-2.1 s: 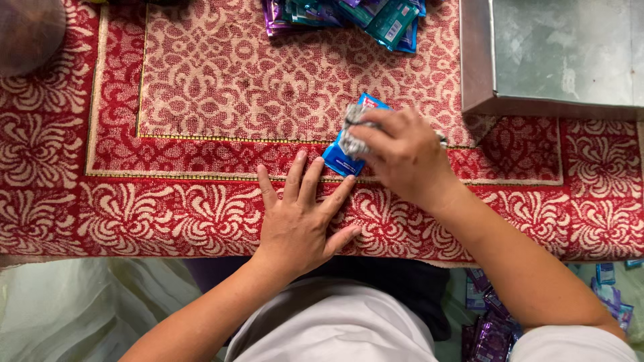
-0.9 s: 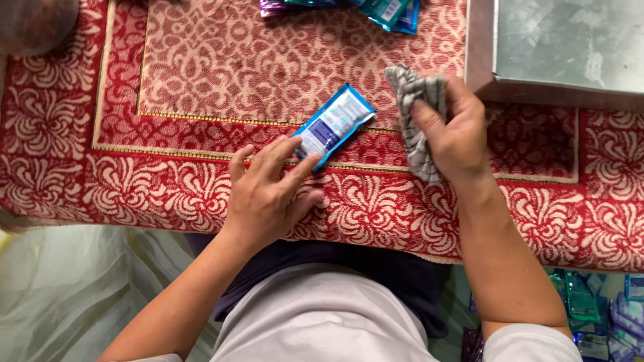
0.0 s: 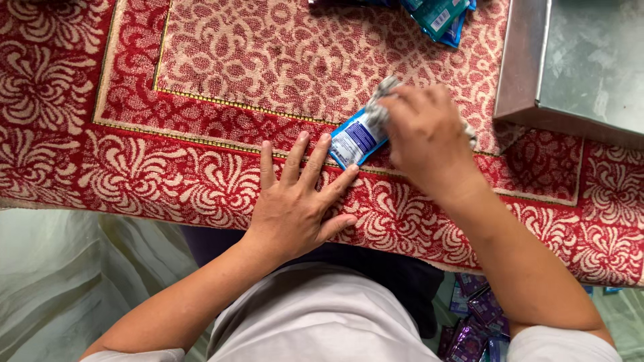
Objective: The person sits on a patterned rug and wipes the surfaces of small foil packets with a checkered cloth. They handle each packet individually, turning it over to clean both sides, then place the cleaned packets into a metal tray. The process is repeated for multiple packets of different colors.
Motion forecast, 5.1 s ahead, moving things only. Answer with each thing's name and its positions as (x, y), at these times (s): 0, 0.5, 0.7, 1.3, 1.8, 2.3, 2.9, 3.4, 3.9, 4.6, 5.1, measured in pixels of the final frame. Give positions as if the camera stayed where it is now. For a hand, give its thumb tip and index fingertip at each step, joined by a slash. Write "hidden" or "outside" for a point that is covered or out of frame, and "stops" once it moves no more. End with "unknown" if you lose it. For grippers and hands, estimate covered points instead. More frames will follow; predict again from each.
blue Proclin sachet: (364, 133) (356, 133) (357, 135) (360, 131) (381, 124) (369, 131) (360, 135) (369, 131) (369, 133) (367, 137) (389, 119)
black-and-white checkered cloth: (382, 109) (364, 121) (364, 123) (363, 130) (353, 154) (391, 121) (368, 121) (401, 121) (389, 134) (386, 112) (355, 143)
left hand: (358, 221)/(354, 167) (356, 220)/(351, 166) (356, 222)/(351, 168) (357, 221)/(354, 165) (354, 227)/(344, 180) (357, 228)/(355, 170) (356, 230)/(352, 165) (356, 231)/(353, 166) (358, 232)/(355, 169) (356, 234)/(351, 168) (359, 233)/(351, 182)
right hand: (383, 121)/(383, 104) (364, 138)/(362, 123) (366, 140)/(361, 127) (370, 143)/(365, 126) (362, 177)/(352, 159) (391, 137)/(389, 119) (371, 135)/(372, 118) (399, 135)/(398, 114) (391, 148)/(391, 131) (385, 127)/(388, 107) (352, 164)/(350, 147)

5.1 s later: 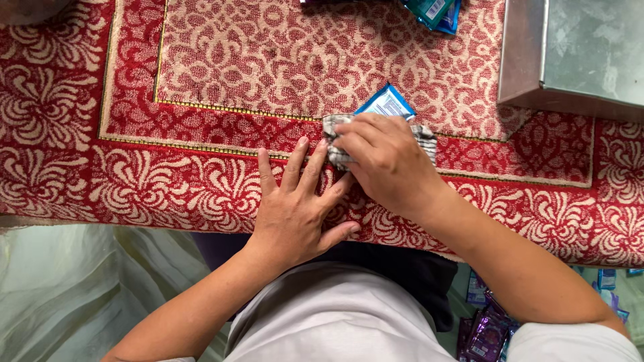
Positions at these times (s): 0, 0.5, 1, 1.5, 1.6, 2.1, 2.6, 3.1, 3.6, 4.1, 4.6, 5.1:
blue Proclin sachet: (379, 112) (368, 127) (375, 116) (359, 133) (372, 109) (370, 131) (367, 116) (351, 107) (332, 102) (338, 77) (336, 74) (342, 94)
black-and-white checkered cloth: (347, 139) (369, 144) (355, 144) (354, 126) (352, 132) (442, 111) (480, 119) (400, 132) (353, 95) (324, 102) (322, 102) (338, 137)
left hand: (359, 228)/(347, 178) (357, 229)/(351, 172) (357, 230)/(346, 178) (361, 228)/(353, 174) (360, 228)/(353, 174) (362, 203)/(345, 153) (341, 132)/(339, 141) (323, 169)/(317, 141) (329, 187)/(315, 142) (330, 190)/(315, 144) (330, 190)/(315, 143) (328, 190)/(304, 136)
right hand: (346, 160)/(343, 143) (368, 159)/(364, 149) (362, 158)/(354, 145) (358, 144)/(352, 124) (353, 147)/(346, 131) (450, 75)/(440, 71) (518, 80)/(467, 75) (397, 138)/(392, 113) (354, 117)/(349, 89) (329, 122)/(319, 96) (328, 119)/(322, 89) (346, 164)/(328, 137)

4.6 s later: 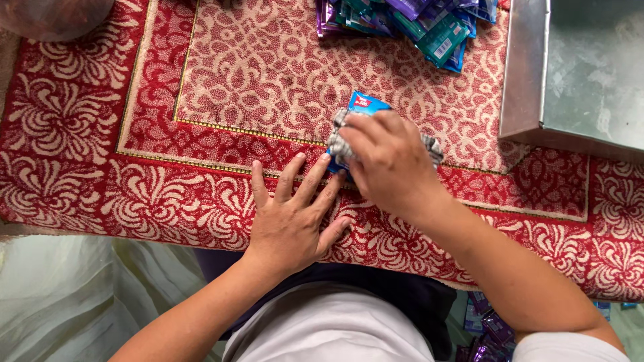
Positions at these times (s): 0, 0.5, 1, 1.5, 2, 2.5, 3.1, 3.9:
blue Proclin sachet: (360, 115) (365, 133) (358, 130) (351, 141) (348, 145) (358, 125) (365, 132) (359, 127)
black-and-white checkered cloth: (345, 139) (359, 172) (370, 142) (356, 108) (351, 121) (365, 156) (375, 186) (424, 183)
left hand: (348, 221)/(336, 176) (345, 221)/(327, 170) (349, 220)/(342, 170) (350, 220)/(342, 170) (352, 222)/(341, 173) (349, 219)/(341, 171) (351, 223)/(343, 172) (360, 137)/(348, 118)
right hand: (350, 154)/(346, 127) (365, 198)/(350, 171) (377, 153)/(371, 129) (357, 121)/(355, 96) (347, 136)/(345, 110) (367, 173)/(364, 146) (379, 205)/(364, 178) (402, 212)/(410, 169)

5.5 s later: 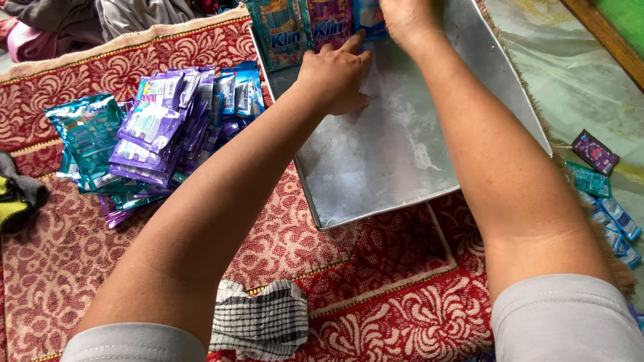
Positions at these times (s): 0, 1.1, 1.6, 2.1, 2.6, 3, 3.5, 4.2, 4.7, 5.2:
blue Proclin sachet: hidden (365, 19) (336, 53) (336, 53) (336, 53) (336, 53) (336, 53) hidden hidden hidden
black-and-white checkered cloth: (258, 318) (258, 318) (258, 318) (258, 318) (258, 318) (250, 316) (256, 287) (230, 278) (202, 324) (202, 296)
purple Proclin sachet: (156, 111) (156, 111) (156, 111) (156, 111) (156, 111) (156, 111) (142, 147) (208, 282) (207, 267) (209, 277)
left hand: (359, 107)/(370, 51) (360, 105)/(359, 59) (172, 219)/(168, 210) (145, 210)/(150, 204) (147, 212)/(141, 212) (168, 149)/(138, 116) (129, 153)/(130, 139) (192, 280)/(188, 260) (196, 271)/(195, 257) (199, 272)/(197, 257)

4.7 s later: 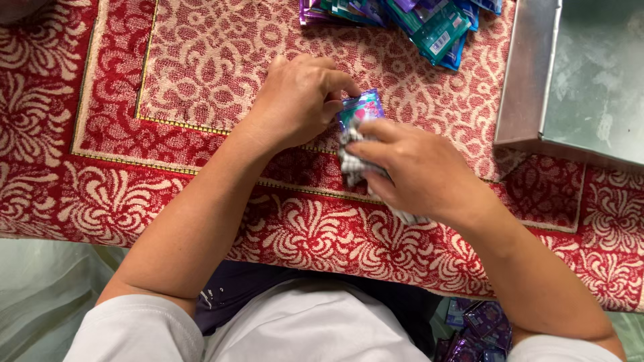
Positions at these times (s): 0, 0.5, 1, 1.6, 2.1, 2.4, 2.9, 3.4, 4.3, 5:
black-and-white checkered cloth: (362, 163) (363, 137) (362, 137) (387, 138) (372, 149) (389, 178) (394, 141) (380, 124) (369, 146) (422, 181)
purple Proclin sachet: (362, 113) (352, 124) (358, 128) (364, 133) (367, 125) (371, 135) (368, 118) (357, 122) (363, 108) (379, 127)
left hand: (345, 110)/(350, 95) (343, 113)/(346, 96) (344, 107)/(332, 84) (346, 112)/(321, 98) (343, 113)/(324, 99) (343, 113)/(323, 100) (350, 115)/(327, 99) (349, 122)/(333, 97) (352, 120)/(368, 98) (359, 132)/(363, 94)
right hand: (364, 168)/(350, 140) (364, 144)/(357, 108) (366, 144)/(358, 109) (382, 132)/(379, 96) (377, 158)/(366, 118) (393, 190)/(379, 156) (394, 134)/(386, 104) (375, 121)/(374, 85) (371, 155)/(360, 119) (421, 177)/(410, 147)

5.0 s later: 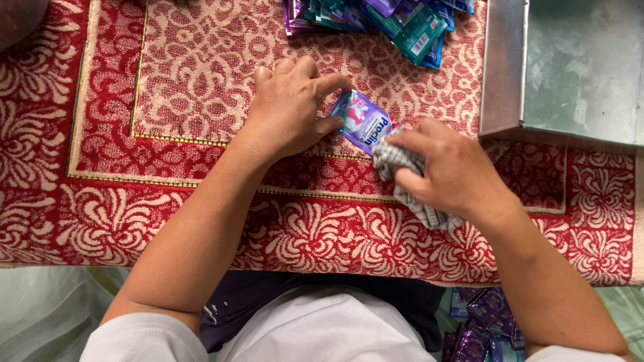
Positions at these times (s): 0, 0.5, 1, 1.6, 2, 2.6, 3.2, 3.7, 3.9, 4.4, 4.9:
black-and-white checkered cloth: (408, 173) (400, 160) (434, 112) (404, 139) (352, 132) (346, 126) (361, 124) (371, 147) (403, 145) (371, 127) (372, 131)
purple Proclin sachet: (362, 122) (360, 123) (367, 126) (359, 121) hidden hidden (346, 114) (367, 118) (370, 121) (352, 117) (369, 109)
left hand: (343, 128)/(345, 90) (343, 132)/(345, 84) (337, 107)/(340, 97) (333, 138)/(340, 100) (336, 143)/(340, 93) (334, 131)/(343, 92) (335, 135)/(342, 96) (340, 138)/(337, 94) (342, 140)/(339, 94) (345, 154)/(337, 92) (351, 151)/(335, 96)
right hand: (406, 169)/(394, 140) (398, 158)/(392, 125) (452, 91)/(441, 72) (389, 137)/(388, 116) (352, 135)/(341, 109) (352, 142)/(341, 108) (368, 144)/(361, 112) (381, 163)/(378, 129) (401, 149)/(400, 118) (374, 133)/(373, 102) (383, 150)/(376, 118)

